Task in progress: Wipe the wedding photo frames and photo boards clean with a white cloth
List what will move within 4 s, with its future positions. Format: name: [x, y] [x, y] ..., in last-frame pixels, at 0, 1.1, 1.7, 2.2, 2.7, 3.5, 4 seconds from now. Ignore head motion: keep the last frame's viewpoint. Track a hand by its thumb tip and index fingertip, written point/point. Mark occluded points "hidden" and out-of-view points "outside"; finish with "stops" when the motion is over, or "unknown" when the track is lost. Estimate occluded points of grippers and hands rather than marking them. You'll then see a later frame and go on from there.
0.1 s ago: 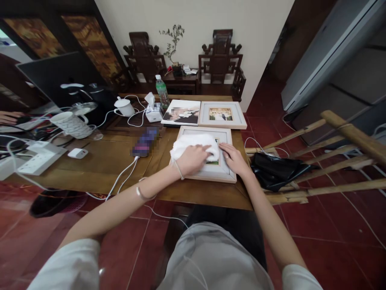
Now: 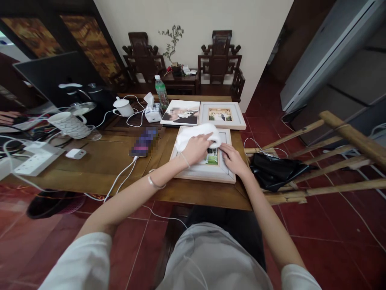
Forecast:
white cloth: [198, 137] [172, 155] [167, 152] [166, 151] [166, 150] [177, 159] [177, 159]
wooden frame with garden wedding photo: [204, 153] [204, 153] [203, 152] [203, 150] [209, 151] [228, 105] [224, 105]
left hand: [204, 148]/[212, 144] [166, 173]/[183, 167] [173, 164]/[180, 155] [170, 166]/[179, 155] [169, 165]/[175, 159] [193, 114]/[195, 118] [203, 114]/[199, 119]
right hand: [224, 153]/[215, 147] [227, 155]/[219, 142] [225, 161]/[230, 150] [225, 160]/[229, 155] [234, 157]/[237, 147] [249, 111]/[250, 107] [243, 109]/[243, 109]

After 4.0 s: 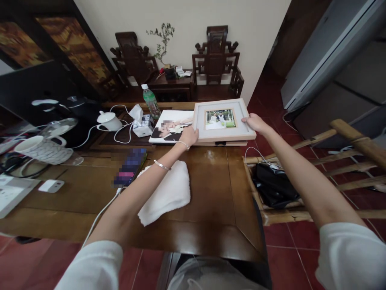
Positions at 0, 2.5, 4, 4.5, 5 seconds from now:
white cloth: [167, 191] [167, 191] [129, 186] [144, 165] [145, 157]
white bride and groom photo board: [173, 126] [196, 176] [215, 193] [210, 190] [211, 192]
left hand: [197, 129]/[193, 133] [159, 142]/[163, 145] [103, 160]/[109, 160] [135, 158]/[133, 145] unknown
right hand: [242, 120]/[242, 120] [245, 162]/[228, 163] [243, 183]/[244, 173] [233, 179]/[235, 170] [234, 180]/[236, 170]

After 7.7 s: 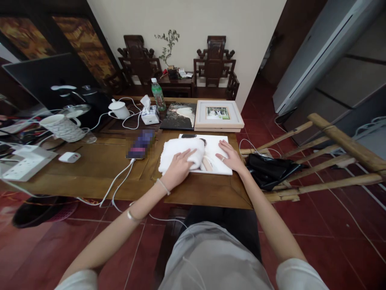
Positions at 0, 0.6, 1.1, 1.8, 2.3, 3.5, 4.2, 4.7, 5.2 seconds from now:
white cloth: [181, 155] [176, 142] [186, 165] [188, 154] [188, 151] [180, 154] [177, 139] [173, 173] [177, 140]
left hand: [188, 167]/[193, 167] [184, 153]/[189, 150] [193, 180]/[201, 179] [195, 167]/[201, 167] [193, 163]/[202, 161] [186, 170]/[192, 170] [181, 153]/[188, 153] [173, 192]/[182, 196] [183, 152]/[190, 150]

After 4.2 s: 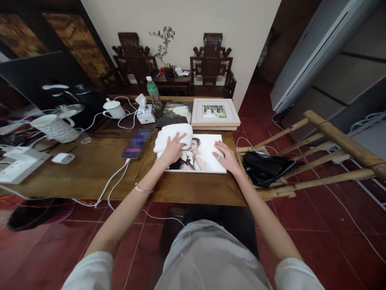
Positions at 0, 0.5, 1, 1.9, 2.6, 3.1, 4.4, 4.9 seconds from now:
white cloth: [173, 138] [169, 172] [173, 139] [193, 139] [188, 170] [188, 136] [185, 166] [176, 142]
left hand: [177, 151]/[185, 151] [169, 191]/[178, 195] [179, 150]/[186, 148] [199, 148]/[205, 147] [197, 185]/[204, 185] [193, 144]/[200, 145] [189, 182]/[199, 184] [182, 153]/[189, 152]

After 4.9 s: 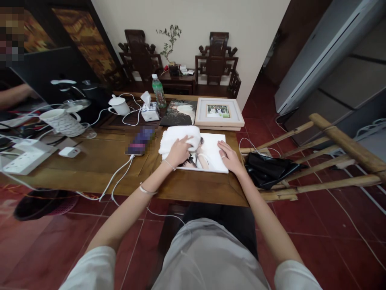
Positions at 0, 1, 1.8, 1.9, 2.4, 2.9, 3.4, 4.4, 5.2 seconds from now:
white cloth: [180, 140] [180, 150] [192, 163] [191, 154] [196, 151] [197, 144] [196, 148] [202, 171] [205, 135]
left hand: [185, 152]/[192, 151] [185, 163]/[194, 163] [200, 179]/[207, 178] [199, 169]/[205, 167] [203, 166]/[210, 165] [203, 155]/[211, 155] [204, 159]/[210, 159] [215, 185]/[217, 186] [210, 138]/[215, 140]

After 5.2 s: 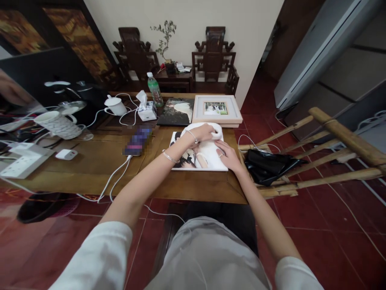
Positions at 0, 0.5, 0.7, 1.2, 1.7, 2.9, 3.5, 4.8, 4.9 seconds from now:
white cloth: [203, 133] [191, 163] [192, 155] [195, 138] [193, 154] [193, 145] [189, 176] [173, 139] [173, 143]
left hand: [208, 136]/[213, 138] [195, 173]/[203, 177] [197, 168]/[205, 171] [200, 149]/[207, 150] [200, 170]/[208, 172] [196, 153]/[204, 155] [192, 194]/[201, 195] [170, 153]/[180, 152] [170, 161]/[181, 160]

